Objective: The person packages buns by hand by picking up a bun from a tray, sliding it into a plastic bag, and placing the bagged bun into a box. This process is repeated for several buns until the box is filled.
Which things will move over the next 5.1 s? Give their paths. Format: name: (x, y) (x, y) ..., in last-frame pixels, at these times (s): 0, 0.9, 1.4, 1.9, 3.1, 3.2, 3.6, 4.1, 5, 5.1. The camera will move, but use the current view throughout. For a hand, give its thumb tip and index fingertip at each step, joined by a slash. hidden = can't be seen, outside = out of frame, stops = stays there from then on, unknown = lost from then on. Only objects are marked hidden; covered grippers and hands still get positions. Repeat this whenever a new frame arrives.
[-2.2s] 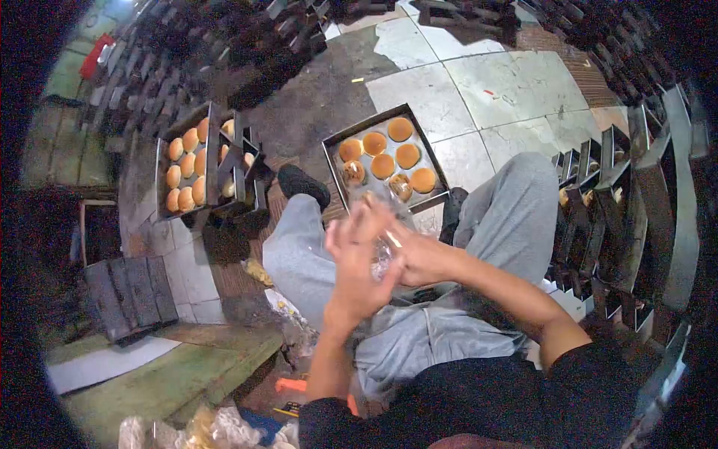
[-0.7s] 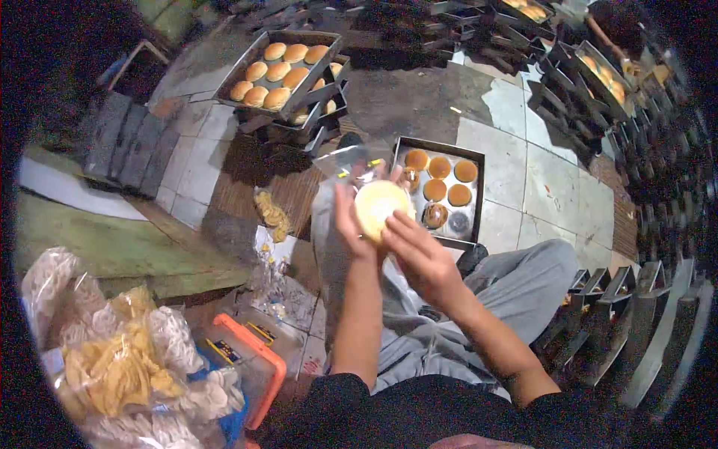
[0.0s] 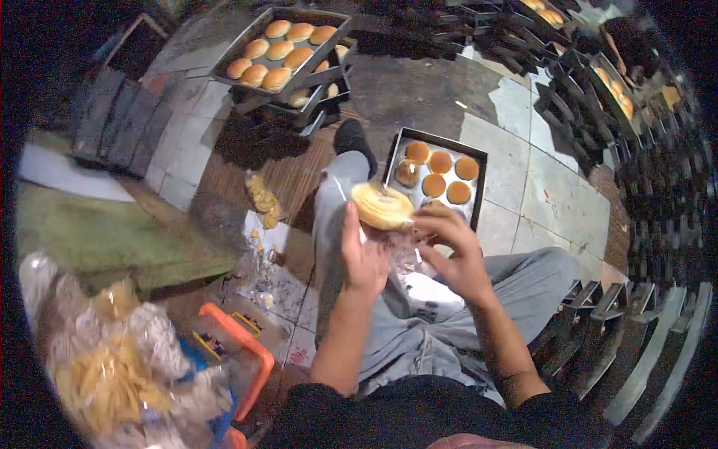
round golden bun: (381, 207) (376, 236) (365, 210) (346, 253) (459, 222) stops
clear printed plastic bag: (381, 210) (380, 236) (372, 212) (345, 252) (459, 222) stops
clear printed plastic bag: hidden hidden hidden hidden hidden hidden (464, 278) (463, 220) (371, 146) (369, 151)
left hand: (343, 208)/(376, 192) (344, 212)/(337, 207) (323, 203)/(317, 209) (328, 270)/(325, 275) (433, 285)/(428, 277) (429, 298)/(423, 292) (444, 278)/(450, 264) (472, 229)/(460, 191) (358, 135)/(374, 136) (358, 142)/(373, 143)
right hand: (416, 249)/(414, 230) (395, 201)/(396, 198) (398, 186)/(402, 189) (382, 241)/(378, 255) (438, 305)/(438, 297) (437, 312)/(440, 304) (486, 297)/(489, 285) (426, 262)/(459, 208) (466, 183)/(461, 182) (468, 194)/(459, 185)

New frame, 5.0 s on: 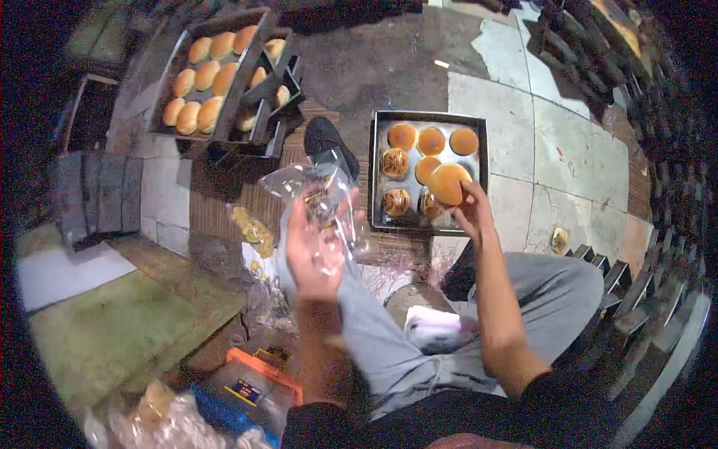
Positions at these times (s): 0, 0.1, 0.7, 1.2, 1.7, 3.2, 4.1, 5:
round golden bun: (449, 184) (448, 208) (370, 269) (383, 257) (353, 332) (415, 228) (465, 174) (465, 174)
clear printed plastic bag: (316, 204) (318, 204) (370, 240) (383, 237) (355, 311) (415, 228) (465, 174) (465, 174)
left hand: (293, 202)/(319, 184) (295, 210)/(321, 194) (332, 266)/(374, 236) (327, 284)/(355, 243) (330, 356)/(330, 337) (415, 283)/(409, 250) (429, 346)/(427, 333) (420, 332)/(445, 313)
right hand: (464, 183)/(458, 178) (464, 223)/(452, 203) (382, 335)/(378, 319) (381, 385)/(380, 371) (390, 346)/(387, 341) (426, 218)/(425, 215) (440, 359)/(438, 349) (428, 355)/(430, 316)

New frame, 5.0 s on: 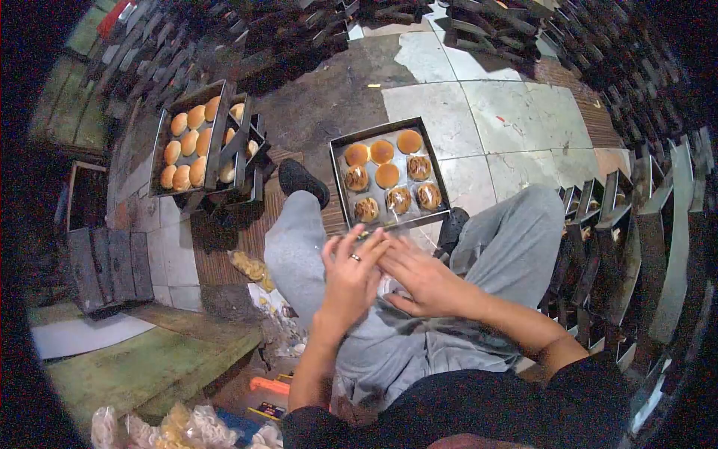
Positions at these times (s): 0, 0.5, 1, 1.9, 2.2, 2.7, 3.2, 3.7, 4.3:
round golden bun: (387, 175) (387, 175) (385, 183) (333, 249) (324, 232) (317, 227) (290, 256) (319, 287) (300, 252)
clear printed plastic bag: (376, 245) (257, 215) (276, 223) (319, 214) (313, 208) (323, 213) (294, 241) (325, 273) (307, 249)
left hand: (378, 273)/(388, 246) (246, 209)/(257, 192) (251, 209)/(268, 191) (271, 244)/(298, 211) (270, 237)/(297, 203) (276, 254)/(299, 217) (256, 296)/(275, 256) (288, 311)/(280, 308) (261, 288)/(259, 299)
right hand: (394, 295)/(377, 253) (353, 200)/(357, 195) (389, 179)/(392, 180) (353, 269)/(333, 258) (335, 266)/(314, 257) (371, 334)/(371, 331) (370, 326)/(361, 314) (313, 296)/(310, 290) (314, 236)/(322, 241)

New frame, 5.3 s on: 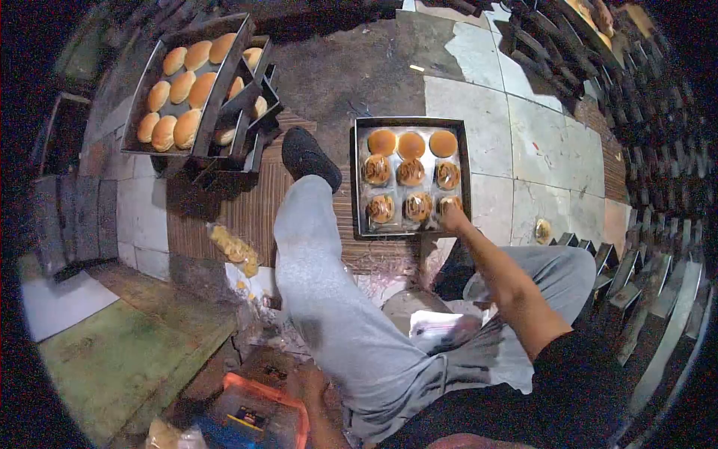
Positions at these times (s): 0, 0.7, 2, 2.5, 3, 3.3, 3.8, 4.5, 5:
round golden bun: (443, 143) (443, 143) (446, 142) (436, 178) (390, 324) (378, 271) (329, 291) (366, 341) (327, 310)
clear printed plastic bag: hidden hidden (272, 219) (329, 211) (363, 301) (381, 293) (325, 314) (368, 371) (329, 327)
left hand: (293, 331)/(295, 323) (417, 336)/(414, 319) (247, 237)/(260, 212) (296, 221)/(316, 196) (327, 326)/(386, 285) (351, 302)/(364, 261) (296, 334)/(330, 292) (328, 378)/(324, 372) (311, 355)/(305, 360)
right hand: (430, 219)/(436, 206) (450, 353)/(445, 347) (426, 148)/(434, 139) (455, 179)/(444, 172) (421, 386)/(409, 383) (404, 361)/(386, 348) (423, 378)/(418, 365) (427, 348)/(431, 336) (374, 292)/(375, 301)

